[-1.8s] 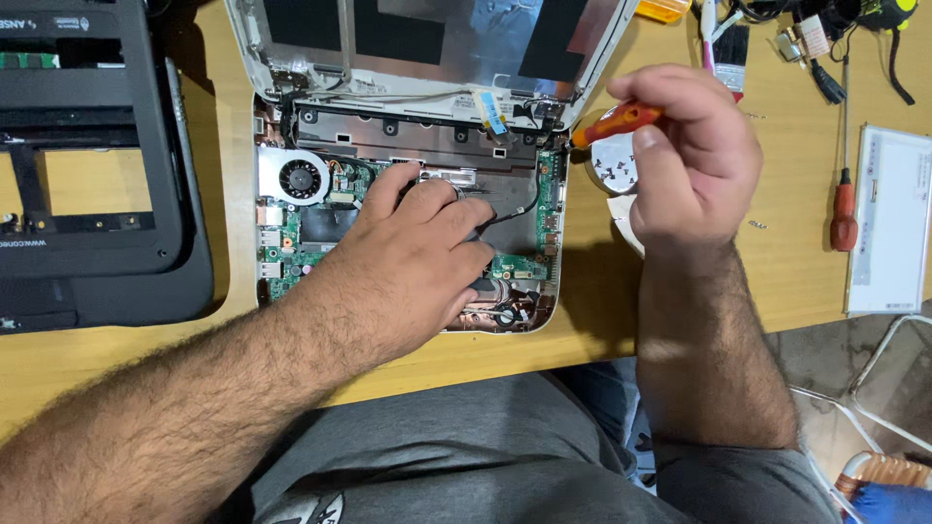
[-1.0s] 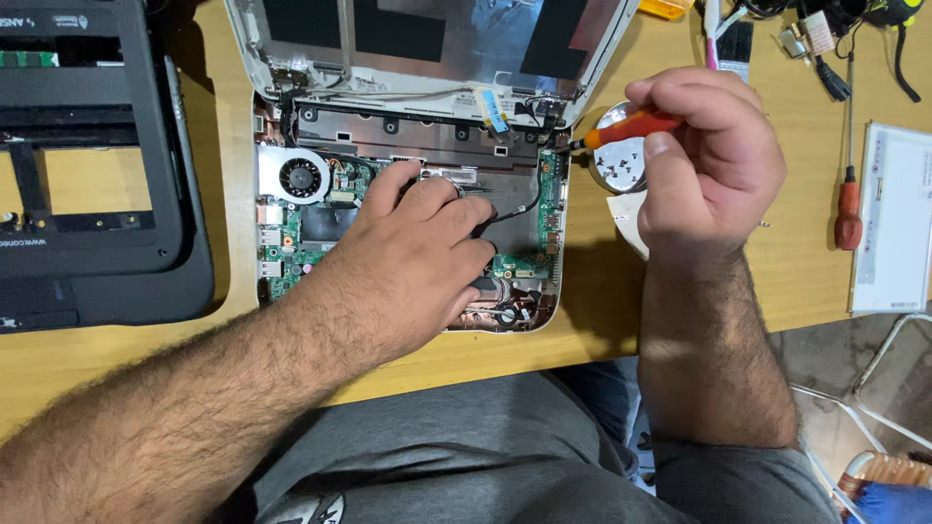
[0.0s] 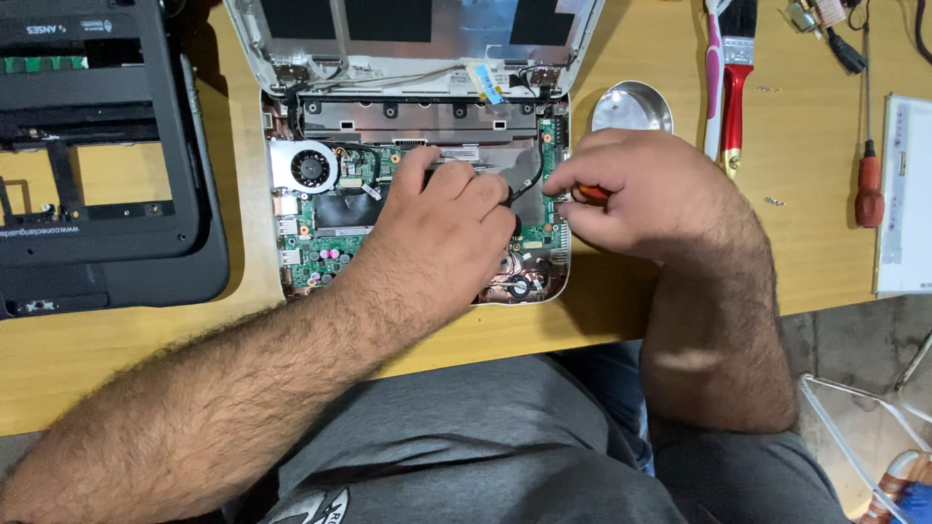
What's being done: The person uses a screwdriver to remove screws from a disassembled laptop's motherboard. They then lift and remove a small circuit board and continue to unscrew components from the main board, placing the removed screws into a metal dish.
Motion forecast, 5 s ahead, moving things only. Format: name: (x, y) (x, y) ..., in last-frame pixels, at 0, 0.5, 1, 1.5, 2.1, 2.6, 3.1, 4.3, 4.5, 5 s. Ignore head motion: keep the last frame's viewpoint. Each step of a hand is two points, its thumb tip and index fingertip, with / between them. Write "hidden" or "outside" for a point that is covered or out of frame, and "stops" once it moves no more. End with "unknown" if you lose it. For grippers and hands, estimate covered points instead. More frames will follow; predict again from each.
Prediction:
small red-orange screwdriver: (590, 194) (571, 211) (554, 227) (556, 228) (609, 218) (571, 225) (568, 231) (536, 246) stops
right hand: (573, 208)/(547, 191) (546, 249)/(539, 224) (548, 250)/(566, 233) (550, 247)/(564, 230) (602, 216)/(596, 199) (537, 238)/(558, 223) (541, 241)/(557, 231) (578, 258)/(560, 256) (582, 244)/(550, 247) (567, 258)/(558, 254)

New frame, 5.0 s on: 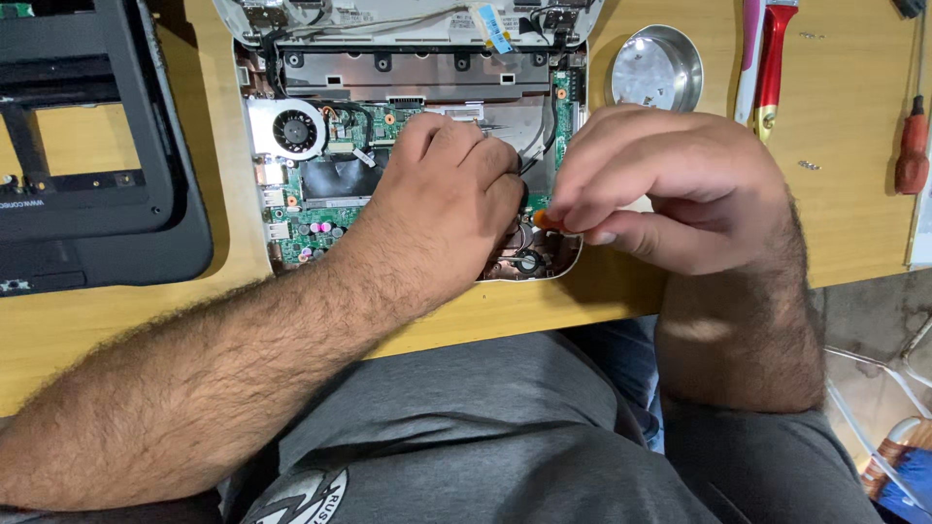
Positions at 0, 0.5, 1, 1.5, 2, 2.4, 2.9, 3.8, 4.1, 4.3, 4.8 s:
small red-orange screwdriver: (550, 220) (556, 216) (564, 197) (629, 168) (650, 148) (634, 155) (739, 136) hidden hidden hidden hidden
left hand: (489, 185)/(497, 199) (501, 186)/(503, 197) (508, 198)/(504, 198) (509, 223)/(503, 193) (530, 238)/(530, 173) (537, 226)/(537, 187) (546, 221)/(546, 214) (519, 206)/(522, 198) (509, 190)/(520, 185) (510, 190)/(507, 198) (504, 192)/(512, 183)
right hand: (583, 233)/(573, 228) (603, 232)/(566, 214) (573, 208)/(571, 182) (661, 177)/(663, 144) (701, 153)/(722, 123) (676, 163)/(690, 134) (765, 146)/(793, 133) (537, 206)/(529, 193) (514, 192)/(520, 176) (517, 182)/(521, 172) (511, 181)/(520, 169)

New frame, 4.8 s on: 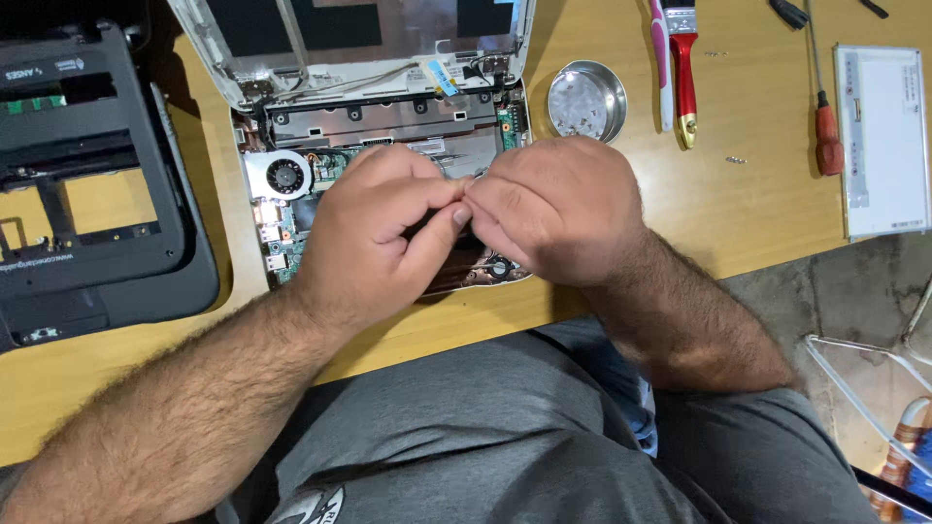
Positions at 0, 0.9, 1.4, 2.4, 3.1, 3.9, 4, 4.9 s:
small red-orange screwdriver: hidden hidden hidden (567, 73) (558, 112) (569, 101) (569, 99) (574, 111)
small L-shaped green circuit board: (511, 125) (511, 125) (511, 125) (511, 125) (523, 177) (524, 189) (523, 191) (523, 200)
left hand: (462, 205)/(468, 197) (475, 252)/(480, 203) (478, 249)/(476, 206) (476, 260)/(469, 215) (489, 246)/(470, 227) (484, 248)/(467, 244) stops
right hand: (468, 197)/(475, 186) (691, 203)/(690, 209) (725, 199)/(722, 212) (541, 71)/(535, 76) (540, 120)/(526, 113) (535, 118)/(518, 100) (534, 117)/(518, 99) (535, 118)/(519, 121)

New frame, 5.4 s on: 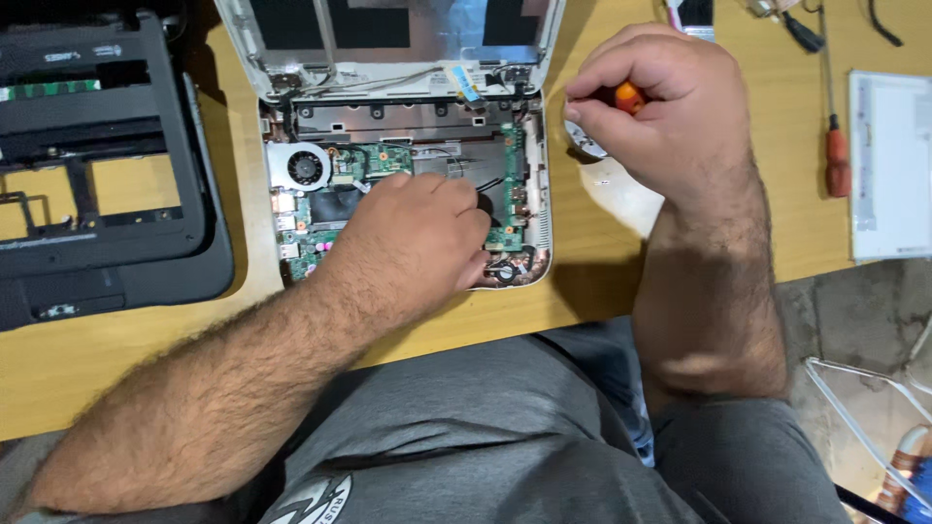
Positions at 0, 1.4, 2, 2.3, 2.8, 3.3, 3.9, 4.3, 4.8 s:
small red-orange screwdriver: (626, 98) (778, 220) (757, 229) (762, 225) (758, 224) (749, 224) (755, 233) (740, 225) (748, 223)
right hand: (569, 101)/(576, 94) (744, 217)/(746, 204) (725, 226)/(723, 218) (730, 220)/(727, 203) (722, 215)/(720, 203) (728, 216)/(725, 218) (728, 219)/(723, 210) (726, 220)/(727, 227) (727, 223)/(729, 225)

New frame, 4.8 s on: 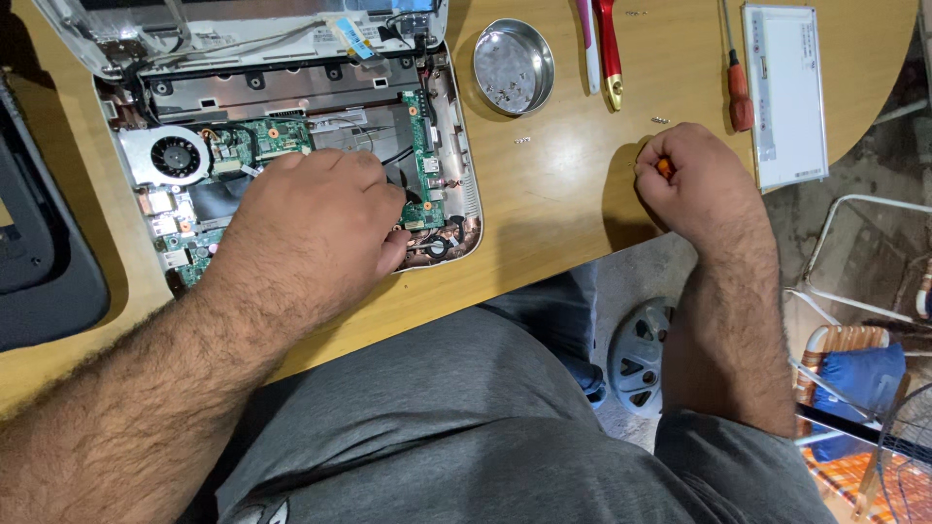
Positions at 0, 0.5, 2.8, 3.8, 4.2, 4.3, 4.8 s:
small L-shaped green circuit board: (427, 164) (426, 162) (418, 141) (308, 239) (40, 286) (32, 289) (335, 311)
left hand: (399, 235)/(372, 224) (400, 234)/(373, 222) (336, 202)/(387, 190) (259, 326)/(272, 295) (42, 389)/(8, 355) (26, 391)/outside (297, 386)/(292, 357)
right hand: (645, 169)/(647, 171) (642, 166)/(643, 162) outside/(749, 523) (461, 289)/(485, 296) (448, 291)/(482, 302) (448, 292)/(480, 303) (436, 370)/(426, 326)

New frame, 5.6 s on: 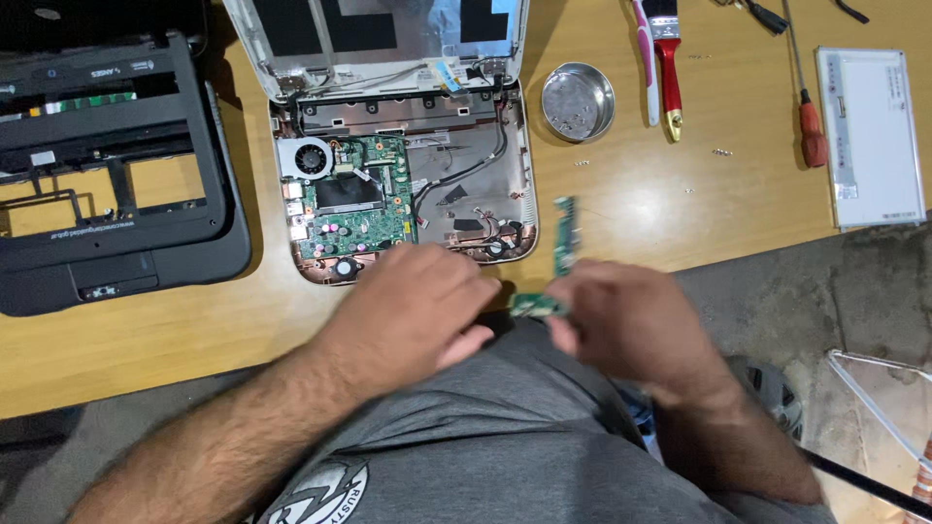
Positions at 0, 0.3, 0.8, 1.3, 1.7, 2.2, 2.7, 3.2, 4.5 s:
small red-orange screwdriver: hidden (648, 262) (660, 241) (683, 244) (814, 328) (553, 280) (381, 74) (307, 195) (248, 238)
small L-shaped green circuit board: (562, 259) (629, 217) (625, 193) (615, 198) stops
left hand: (485, 327)/(484, 291) (366, 268)/(355, 226) (337, 309)/(327, 269) (349, 299)/(344, 272) (355, 291)/(349, 283) (253, 187)/(244, 158) (246, 132)/(260, 123) (242, 146)/(255, 136) (281, 227)/(291, 197)
right hand: (552, 324)/(560, 307) (618, 272)/(611, 251) (626, 249)/(617, 222) (644, 245)/(647, 222) (855, 319)/(891, 323) (529, 308)/(535, 254) (352, 95)/(367, 48) (309, 215)/(295, 187) (267, 266)/(247, 242)

